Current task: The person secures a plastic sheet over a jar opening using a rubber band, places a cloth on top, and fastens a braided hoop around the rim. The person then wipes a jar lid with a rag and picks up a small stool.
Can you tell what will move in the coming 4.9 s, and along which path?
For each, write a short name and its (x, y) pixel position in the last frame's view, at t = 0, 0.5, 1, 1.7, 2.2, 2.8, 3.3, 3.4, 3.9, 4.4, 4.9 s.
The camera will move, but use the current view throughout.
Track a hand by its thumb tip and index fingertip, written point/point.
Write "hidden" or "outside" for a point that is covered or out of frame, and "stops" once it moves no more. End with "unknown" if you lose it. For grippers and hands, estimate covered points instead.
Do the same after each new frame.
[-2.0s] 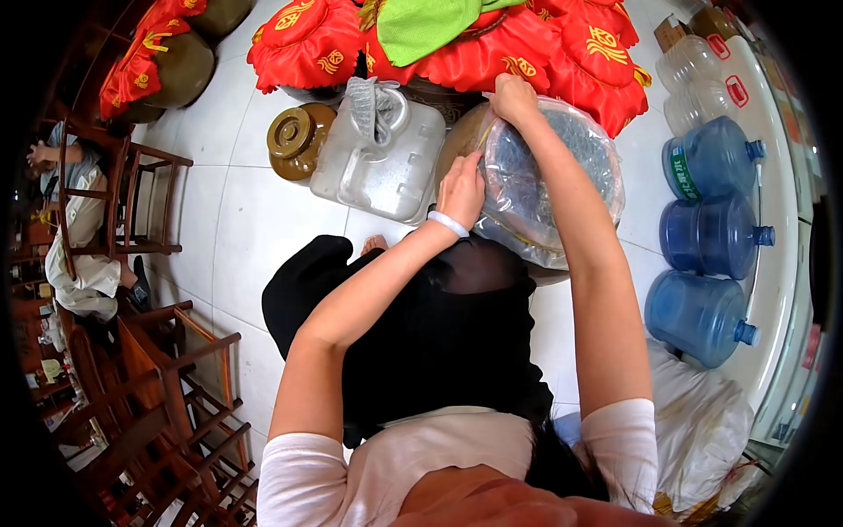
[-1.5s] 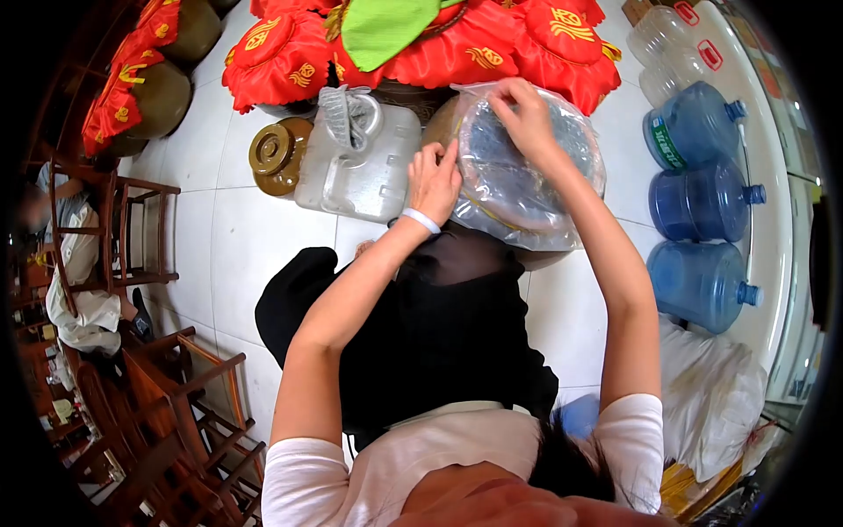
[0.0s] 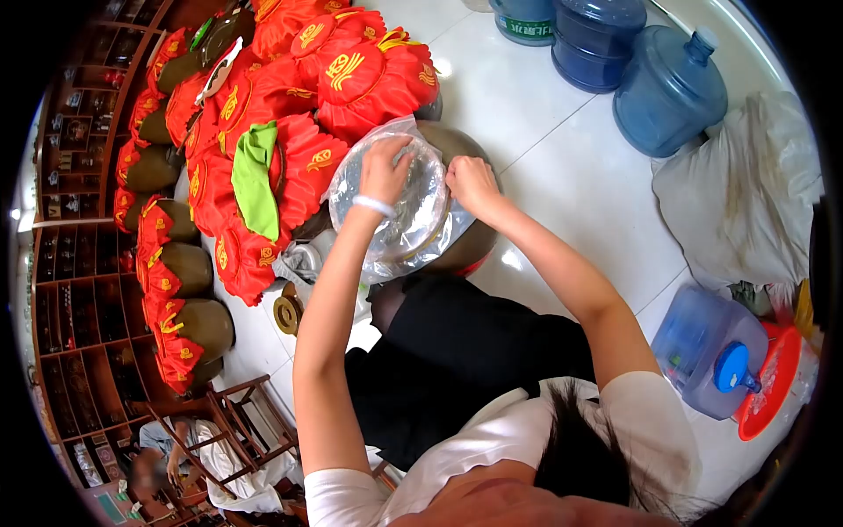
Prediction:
clear plastic sheet: (393, 200) (399, 196) (401, 194) (397, 195) (391, 191) (380, 208) (362, 222) (357, 227) (358, 227) (360, 220) (391, 200)
thin yellow rubber band: (445, 198) (445, 165) (435, 148) (442, 164) (398, 257) stops
left hand: (408, 154)/(405, 138) (416, 132)/(413, 127) (408, 121)/(406, 116) (412, 124)/(406, 118) (447, 179)/(445, 157) (355, 258)/(358, 251) (372, 281)/(371, 280) (361, 274)/(358, 272) (364, 253)/(367, 256) (354, 259)/(353, 261) (378, 150)/(370, 131)
right hand: (450, 175)/(455, 180) (451, 170)/(456, 178) (444, 164)/(453, 175) (451, 193)/(451, 183) (479, 209)/(486, 215) (467, 210)/(474, 208) (375, 260)/(368, 255) (366, 264)/(356, 260) (371, 269)/(351, 261) (361, 217)/(345, 195) (408, 118)/(415, 117)

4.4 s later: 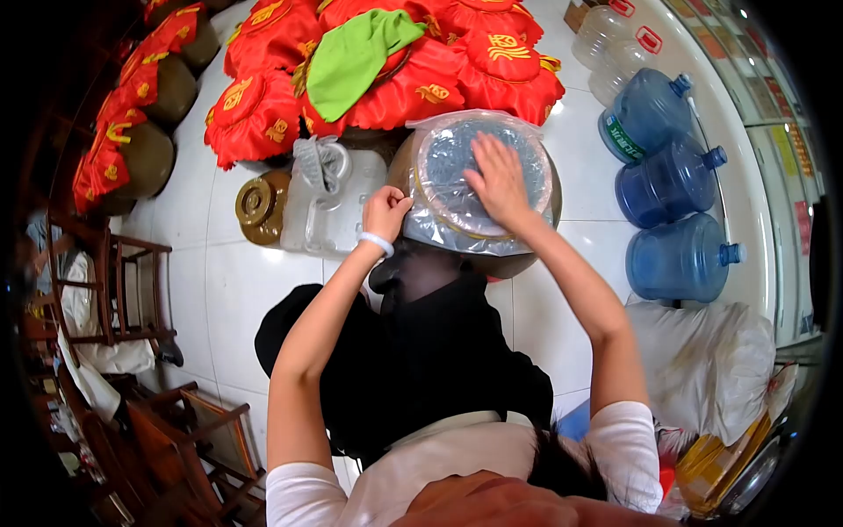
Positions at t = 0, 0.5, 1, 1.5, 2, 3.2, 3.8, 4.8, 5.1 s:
green cloth: (353, 58) (353, 58) (353, 58) (353, 58) (353, 58) (365, 41) outside (506, 19) (537, 34)
left hand: (410, 201)/(403, 202) (516, 136)/(521, 118) (527, 140)/(529, 124) (448, 115)/(451, 115) (442, 120)/(446, 122) (323, 54)/(321, 56) outside unknown
right hand: (469, 174)/(474, 145) (526, 130)/(531, 134) (525, 123)/(527, 127) (531, 131)/(529, 134) (528, 128)/(530, 130) (431, 77)/(436, 85) outside unknown

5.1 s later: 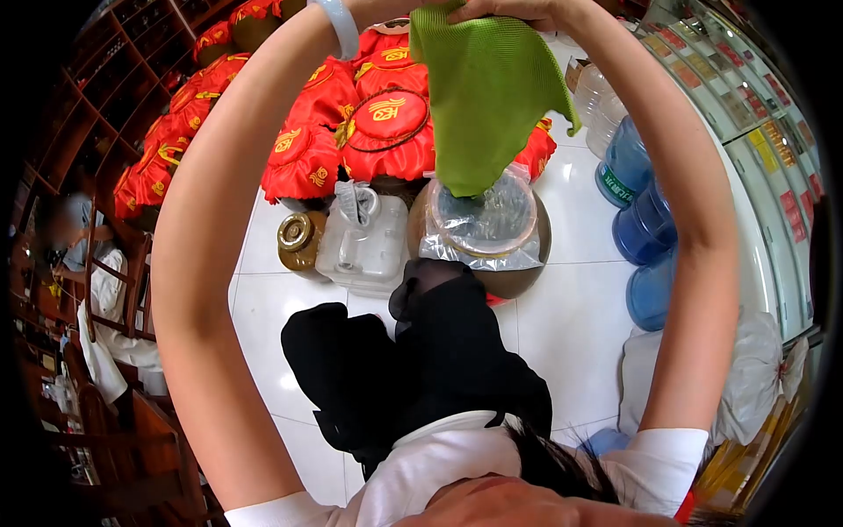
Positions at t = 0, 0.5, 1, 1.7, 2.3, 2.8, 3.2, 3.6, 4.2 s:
green cloth: (485, 92) (421, 159) (462, 81) (488, 195) (482, 224) stops
left hand: outside (385, 29)/(390, 31) (382, 37)/(383, 35) (430, 240)/(433, 232) (431, 283)/(438, 272) (409, 210)/(410, 213) (427, 169)/(423, 174) (427, 163)/(425, 166) (430, 168)/(430, 160)
right hand: (456, 21)/(450, 23) (485, 116)/(474, 107) (550, 51)/(539, 47) (563, 227)/(553, 217) (542, 285)/(533, 274) (554, 216)/(552, 217) (526, 163)/(528, 173) (533, 159)/(538, 156) (521, 161)/(521, 161)

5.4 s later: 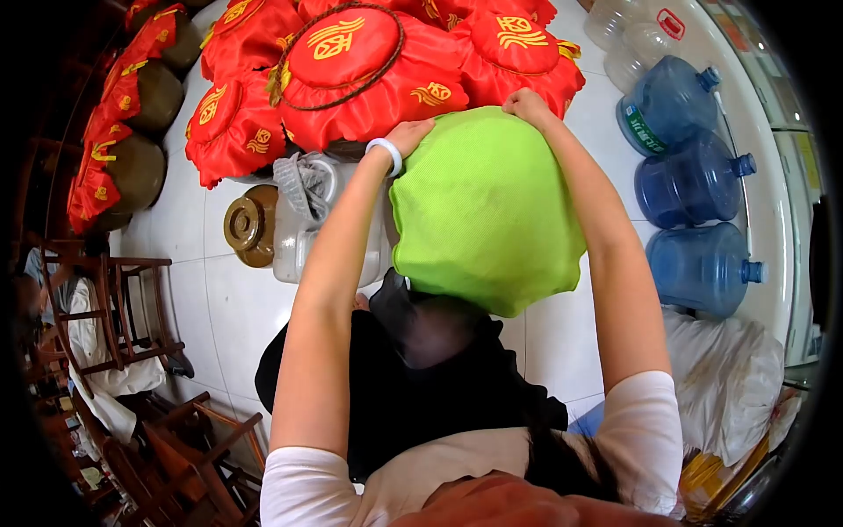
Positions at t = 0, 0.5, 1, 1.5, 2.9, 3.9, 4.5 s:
brown braided hoop: (340, 55) (340, 55) (340, 55) (340, 55) (465, 171) (488, 156) (488, 163)
left hand: (435, 118)/(437, 127) (385, 148)/(381, 143) (392, 210)/(393, 216) (381, 197)/(378, 195) (494, 268)/(510, 259) (408, 147)/(413, 129) (403, 178)/(418, 155)
right hand: (501, 111)/(502, 110) (561, 120)/(556, 120) (574, 272)/(569, 267) (594, 258)/(599, 244) (549, 158)/(534, 149) (584, 155)/(576, 142) (579, 186)/(568, 164)

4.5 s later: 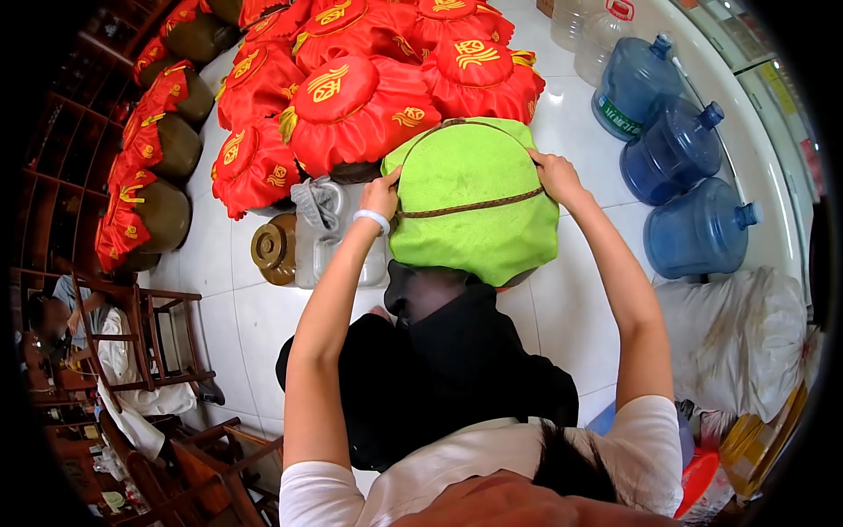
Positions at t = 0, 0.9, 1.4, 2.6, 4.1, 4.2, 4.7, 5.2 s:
brown braided hoop: (469, 169) (469, 172) (470, 172) (470, 175) (471, 200) (471, 200) (471, 192) (472, 194)
left hand: (392, 185)/(402, 165) (414, 220)/(396, 185) (412, 219)/(397, 189) (423, 228)/(423, 226) (400, 211)/(397, 202) (398, 205)/(398, 203) (400, 171)/(395, 171) (391, 152)/(384, 150)
right hand: (539, 166)/(528, 150) (540, 200)/(534, 168) (542, 202)/(547, 182) (532, 222)/(540, 214) (542, 183)/(543, 181) (543, 179)/(545, 175) (531, 149)/(534, 152) (512, 117)/(520, 129)

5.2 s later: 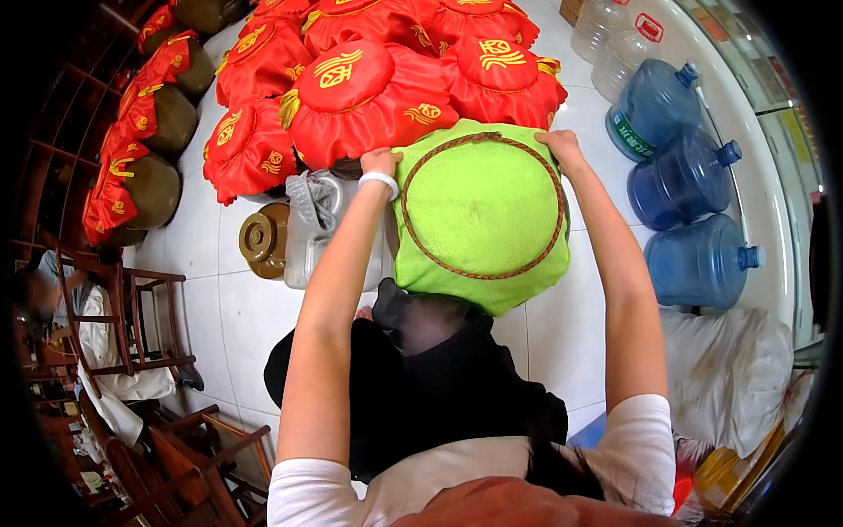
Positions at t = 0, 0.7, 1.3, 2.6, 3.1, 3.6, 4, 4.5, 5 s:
brown braided hoop: (482, 206) (481, 199) (484, 183) (489, 194) (489, 194) (488, 191) (489, 196) stops
left hand: (399, 151)/(392, 147) (419, 157)/(415, 152) (414, 156)/(426, 144) (422, 231)/(408, 191) (415, 225)/(412, 197) (421, 229)/(413, 194) (430, 237)/(412, 194) (436, 241)/(414, 196) (443, 241)/(412, 195)
right hand: (534, 129)/(540, 143) (540, 147)/(543, 143) (536, 156)/(527, 148) (553, 243)/(570, 208) (555, 241)/(565, 227) (554, 241)/(562, 228) (543, 252)/(552, 230) (532, 253)/(540, 236) (528, 258)/(541, 238)

